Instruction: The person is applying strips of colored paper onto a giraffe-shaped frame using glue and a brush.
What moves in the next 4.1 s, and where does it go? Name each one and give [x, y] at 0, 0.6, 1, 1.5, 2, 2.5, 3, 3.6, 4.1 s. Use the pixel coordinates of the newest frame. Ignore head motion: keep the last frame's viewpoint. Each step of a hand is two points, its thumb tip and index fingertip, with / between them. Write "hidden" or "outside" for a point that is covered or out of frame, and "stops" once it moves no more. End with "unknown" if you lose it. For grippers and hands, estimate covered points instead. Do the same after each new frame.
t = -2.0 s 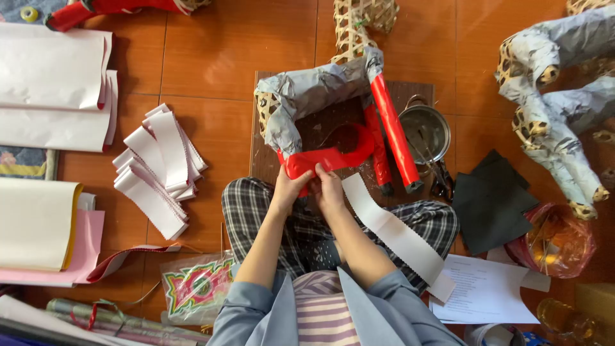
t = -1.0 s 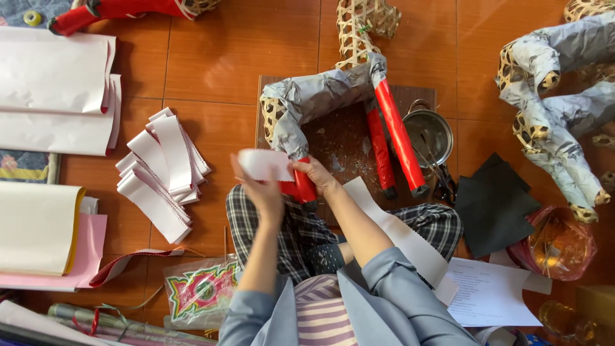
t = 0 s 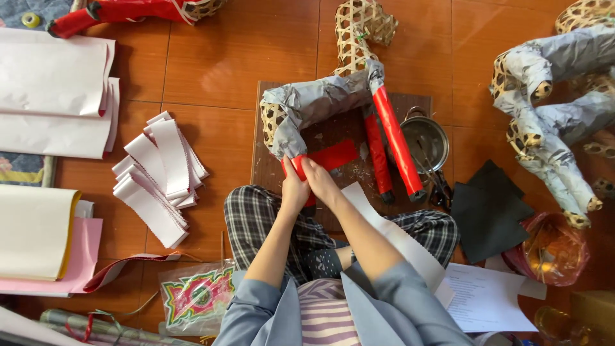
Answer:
woven bamboo giraffe frame with red legs: [325, 99] [321, 97] [320, 95] [315, 97] [313, 94] [315, 91] [320, 90] [326, 93] [325, 87]
long red paper strip with white back: [327, 157] [247, 135] [323, 141] [314, 149] [295, 158] [252, 130] [267, 117] [272, 130] [270, 109]
left hand: [312, 176]/[282, 156] [264, 133]/[239, 116] [301, 159]/[265, 145] [310, 164]/[272, 150] [310, 167]/[278, 149] [270, 134]/[251, 125] [273, 129]/[258, 114] [270, 115]/[269, 116] [275, 143]/[260, 137]
right hand: [304, 159]/[297, 158] [290, 156]/[294, 147] [320, 149]/[319, 146] [349, 147]/[351, 141] [290, 132]/[283, 146] [291, 133]/[277, 140] [296, 134]/[282, 142] [298, 133]/[284, 142] [298, 167]/[301, 148]

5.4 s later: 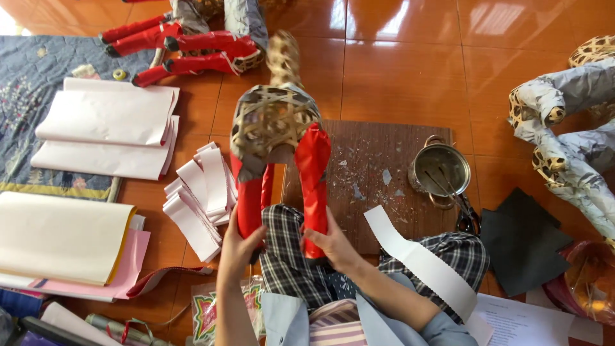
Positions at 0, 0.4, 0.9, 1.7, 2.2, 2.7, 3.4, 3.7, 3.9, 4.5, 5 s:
white-backed red paper strip with serrated edge: [423, 261] [423, 261] [435, 267] [364, 248] [378, 250] [384, 268] [382, 236] [364, 203] [365, 196] [359, 202] [363, 206]
thin glue brush: [444, 188] [444, 188] [444, 188] [444, 188] [444, 188] [444, 188] [444, 188] [444, 188] [444, 188] [448, 183] [439, 204]
left hand: [266, 228]/[242, 199] [270, 220]/[250, 197] [226, 227]/[247, 221] [345, 227]/[350, 214] [389, 252]/[394, 250] [382, 256]/[384, 250] [362, 211]/[366, 200] [363, 232]/[356, 215] [354, 237]/[348, 227] [352, 237]/[346, 228] [355, 235]/[352, 232]
right hand: [307, 231]/[311, 205] [314, 217]/[317, 189] [361, 220]/[364, 202] [383, 256]/[385, 247] [386, 251]/[386, 249] [387, 253]/[386, 253] [380, 211]/[388, 199] [379, 164]/[379, 161] [390, 162]/[394, 163] [445, 196]/[457, 185] [450, 225]/[437, 224]

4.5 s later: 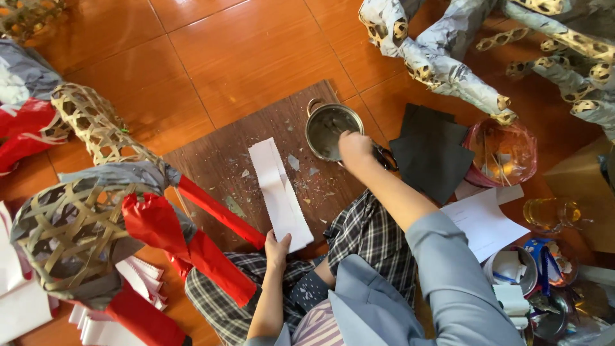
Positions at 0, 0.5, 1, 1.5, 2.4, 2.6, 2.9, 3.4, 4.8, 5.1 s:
white-backed red paper strip with serrated edge: [279, 194] [284, 195] [281, 196] [277, 200] [275, 198] [272, 199] [272, 198] [269, 194] [264, 189] [260, 185]
thin glue brush: [341, 137] [341, 165] [272, 190] [271, 197] [261, 165] [268, 137] [347, 138] [338, 164] [322, 233] [324, 216]
left hand: [289, 231]/[281, 225] [291, 228]/[287, 226] [298, 235]/[294, 229] [296, 235]/[294, 226] [293, 236]/[290, 227] [291, 236]/[289, 227] [291, 233]/[290, 226] [289, 234]/[289, 221] [267, 207]/[275, 196] [262, 201]/[269, 191]
right hand: [345, 150]/[350, 134] [361, 176]/[352, 180] [304, 206]/[289, 190] [301, 212]/[293, 198] [286, 186]/[280, 167] [290, 163]/[291, 158] [363, 150]/[364, 148] [354, 173]/[349, 177] [351, 258]/[339, 241] [350, 244]/[339, 227]

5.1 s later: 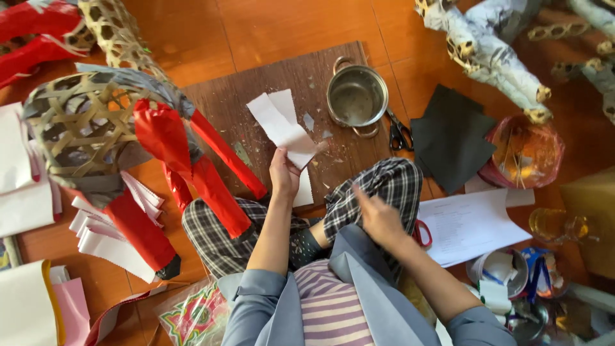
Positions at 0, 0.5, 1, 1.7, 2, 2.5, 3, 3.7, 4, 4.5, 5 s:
woven bamboo giraffe frame with red legs: [104, 120] [104, 120] [104, 120] [104, 120] [104, 120] [104, 120] [104, 120] [118, 119] [119, 117] [115, 108] [126, 111]
white-backed red paper strip with serrated edge: [283, 132] [295, 134] [206, 185] [183, 190] [174, 160] [167, 158] [148, 171] [155, 167] [139, 168] [98, 168] [88, 171]
thin glue brush: [342, 170] [374, 125] stops
left hand: [282, 148]/[291, 140] [288, 135]/[292, 127] [127, 168]/[141, 126] [147, 216]/[145, 209] [131, 182]/[121, 178] [93, 200]/[91, 195] [114, 195]/[109, 196] [143, 179]/[138, 156] [147, 179]/[142, 166] [92, 174]/[85, 165] [79, 169]/[87, 162]
right hand: [360, 206]/[353, 187] [337, 147]/[329, 140] [296, 205]/[291, 195] [200, 173]/[196, 172] [189, 130]/[187, 135] [209, 102]/[209, 113] [169, 130]/[190, 139] [166, 145]/[192, 152] [134, 151]/[156, 155] [144, 147]/[143, 148] [139, 174]/[128, 137]

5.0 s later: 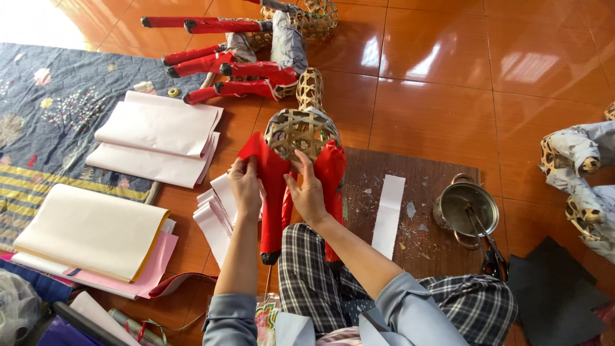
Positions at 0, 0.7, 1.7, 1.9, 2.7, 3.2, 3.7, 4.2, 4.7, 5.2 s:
white-backed red paper strip with serrated edge: [264, 159] [280, 166] [276, 171] stops
white-backed red paper strip with serrated edge: [388, 216] [388, 216] [388, 216] [388, 216] [399, 217] [391, 219] [388, 221] [382, 221] [375, 192] [374, 199]
thin glue brush: [478, 226] [478, 226] [478, 226] [478, 226] [469, 214] [462, 226] [402, 199] [393, 214] [397, 234] [412, 251]
left hand: [250, 156]/[256, 154] [263, 158]/[267, 144] [260, 225]/[272, 218] [327, 270]/[336, 271] [378, 264]/[369, 252] [373, 261]/[377, 254] [372, 265]/[376, 260] [370, 268]/[372, 260] [380, 231]/[385, 226] [370, 218]/[378, 215]
right hand: [285, 175]/[296, 150] [296, 169]/[299, 154] [326, 191]/[323, 172] [347, 226]/[347, 215] [477, 229]/[484, 217] [469, 253]/[459, 247] [412, 227]/[412, 205] [400, 246]/[404, 221] [413, 264]/[413, 241] [432, 288]/[429, 266]

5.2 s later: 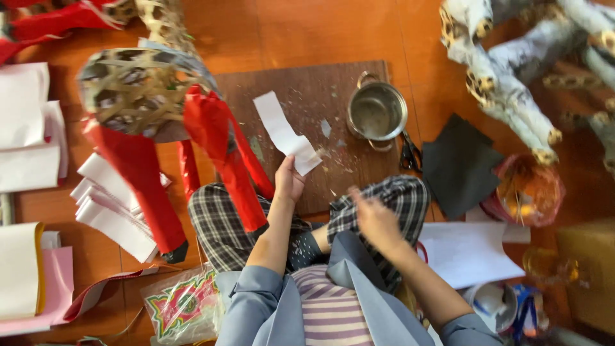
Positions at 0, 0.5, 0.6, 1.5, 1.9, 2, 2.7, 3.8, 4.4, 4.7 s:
woven bamboo giraffe frame with red legs: [149, 96] [149, 96] [149, 96] [149, 96] [149, 96] [149, 96] [149, 96] [158, 80] [139, 96] [144, 92]
white-backed red paper strip with serrated edge: [285, 135] [282, 155] [279, 156] [256, 153] [238, 159] [243, 156] [181, 171] [169, 158] [211, 129] [211, 123]
thin glue brush: [337, 175] [387, 128] stops
left hand: [289, 154]/[297, 148] [300, 157]/[307, 155] [300, 155]/[307, 156] [212, 159]/[207, 150] [210, 155]/[201, 140] [212, 155]/[199, 139] [203, 158]/[204, 142] [193, 157]/[184, 141] [234, 145]/[212, 117] [192, 141]/[170, 125]
right hand: [360, 206]/[354, 187] [337, 158]/[340, 157] [317, 158]/[315, 165] [323, 121]/[315, 110] [282, 133]/[274, 124] [262, 137]/[252, 129] [210, 145]/[223, 149] [208, 162]/[197, 147] [218, 145]/[219, 121] [228, 109]/[221, 111]

